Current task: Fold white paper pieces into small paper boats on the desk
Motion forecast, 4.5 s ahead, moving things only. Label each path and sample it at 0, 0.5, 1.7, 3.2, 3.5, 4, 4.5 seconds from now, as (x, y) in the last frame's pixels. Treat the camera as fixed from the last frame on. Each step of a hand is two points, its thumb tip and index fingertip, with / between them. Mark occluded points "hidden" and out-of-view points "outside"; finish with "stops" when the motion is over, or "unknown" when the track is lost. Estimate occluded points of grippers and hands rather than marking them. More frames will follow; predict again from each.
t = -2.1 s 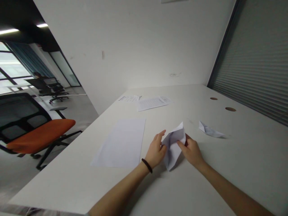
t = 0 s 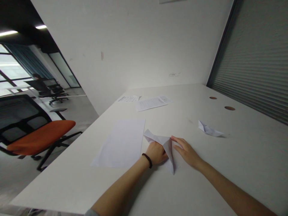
white folded paper: (165, 144) (171, 147) (174, 156) (174, 156) (174, 152) (165, 137) (169, 148)
left hand: (169, 152)/(168, 150) (169, 151)/(168, 149) (175, 170)/(174, 143) (173, 165)/(171, 142) (179, 170)/(174, 148) (160, 138)/(163, 142) (166, 152)/(154, 133)
right hand: (174, 145)/(170, 137) (180, 145)/(171, 135) (184, 154)/(170, 143) (172, 160)/(171, 154) (179, 149)/(177, 141) (179, 144)/(181, 141) (173, 157)/(169, 144)

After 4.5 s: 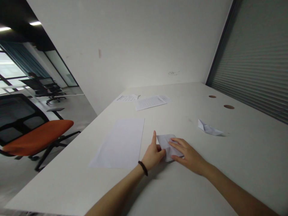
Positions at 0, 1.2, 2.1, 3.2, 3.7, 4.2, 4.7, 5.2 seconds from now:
white folded paper: (168, 148) (175, 153) (172, 151) (171, 150) (170, 153) (170, 153) (172, 153) (175, 143)
left hand: (165, 152)/(153, 132) (171, 163)/(175, 157) (171, 160)/(171, 142) (165, 151)/(170, 143) (163, 144)/(159, 151) (158, 147)/(164, 140) (165, 151)/(170, 147) (170, 152)/(174, 138)
right hand: (172, 156)/(168, 143) (178, 158)/(169, 154) (173, 154)/(169, 143) (178, 151)/(173, 148) (176, 145)/(174, 144) (177, 147)/(170, 143) (175, 148)/(175, 144) (179, 144)/(174, 140)

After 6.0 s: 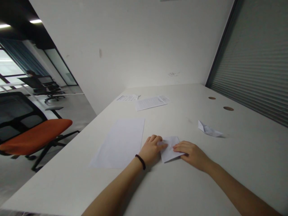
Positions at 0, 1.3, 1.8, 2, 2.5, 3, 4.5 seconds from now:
white folded paper: (170, 149) (170, 145) (169, 146) (169, 146) (166, 145) (173, 150) (173, 153)
left hand: (160, 147)/(169, 146) (160, 145)/(163, 140) (168, 159)/(171, 144) (165, 157)/(171, 144) (166, 148)/(165, 139) (168, 153)/(173, 139) (171, 158)/(174, 144)
right hand: (182, 153)/(173, 152) (179, 146)/(176, 146) (170, 161)/(168, 142) (171, 154)/(168, 141) (171, 150)/(168, 143) (176, 145)/(170, 140) (174, 159)/(169, 145)

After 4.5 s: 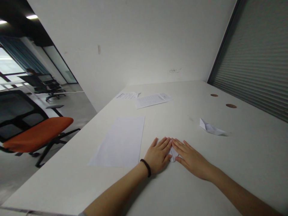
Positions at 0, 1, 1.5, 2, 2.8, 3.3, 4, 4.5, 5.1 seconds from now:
white folded paper: (173, 151) (172, 148) (172, 149) (171, 148) (171, 148) (172, 150) (172, 151) (174, 141) (171, 147)
left hand: (171, 156)/(174, 142) (170, 148)/(170, 150) (164, 144)/(166, 139) (163, 144)/(168, 144) (161, 146)/(159, 148) (163, 147)/(160, 149) (163, 149)/(167, 141) (168, 141)/(167, 143) (164, 147)/(169, 149)
right hand: (175, 157)/(170, 143) (176, 148)/(175, 150) (174, 142)/(175, 141) (174, 142)/(173, 143) (174, 143)/(175, 144) (173, 143)/(175, 144) (174, 149)/(170, 142) (178, 141)/(179, 137) (174, 153)/(166, 148)

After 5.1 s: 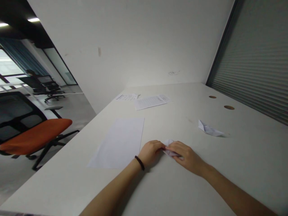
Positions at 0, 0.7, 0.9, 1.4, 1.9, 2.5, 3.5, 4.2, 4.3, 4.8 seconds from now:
white folded paper: (170, 148) (169, 146) (169, 146) (167, 146) (166, 143) (171, 149) (173, 151) (176, 158) (175, 157) (171, 151)
left hand: (163, 148)/(168, 150) (163, 151)/(166, 147) (163, 151)/(166, 152) (172, 170)/(167, 148) (168, 147)/(165, 140) (163, 149)/(171, 140) (169, 150)/(173, 150) (174, 168)/(175, 152) (173, 166)/(175, 152) (170, 156)/(171, 155)
right hand: (173, 154)/(165, 149) (174, 146)/(171, 146) (174, 149)/(171, 148) (167, 152)/(168, 148) (173, 146)/(167, 143) (176, 147)/(170, 143) (181, 149)/(172, 146) (175, 163)/(171, 144) (175, 162)/(170, 148) (175, 155)/(174, 157)

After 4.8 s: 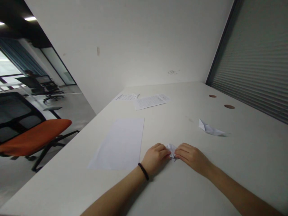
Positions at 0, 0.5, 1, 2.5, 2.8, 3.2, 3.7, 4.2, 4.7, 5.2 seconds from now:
left hand: (171, 157)/(172, 155) (170, 153)/(172, 154) (167, 150)/(165, 151) (169, 152)/(174, 146) (168, 157)/(170, 146) (167, 150)/(171, 152) (164, 153)/(170, 154) (165, 151)/(164, 153) (165, 148)/(163, 152) (166, 153)/(166, 147)
right hand: (176, 156)/(175, 157) (175, 155)/(173, 155) (174, 149)/(177, 155) (174, 156)/(176, 152) (173, 156)/(174, 151) (172, 154)/(169, 156) (176, 156)/(170, 152) (174, 150)/(174, 154) (173, 147)/(178, 153) (173, 150)/(171, 146)

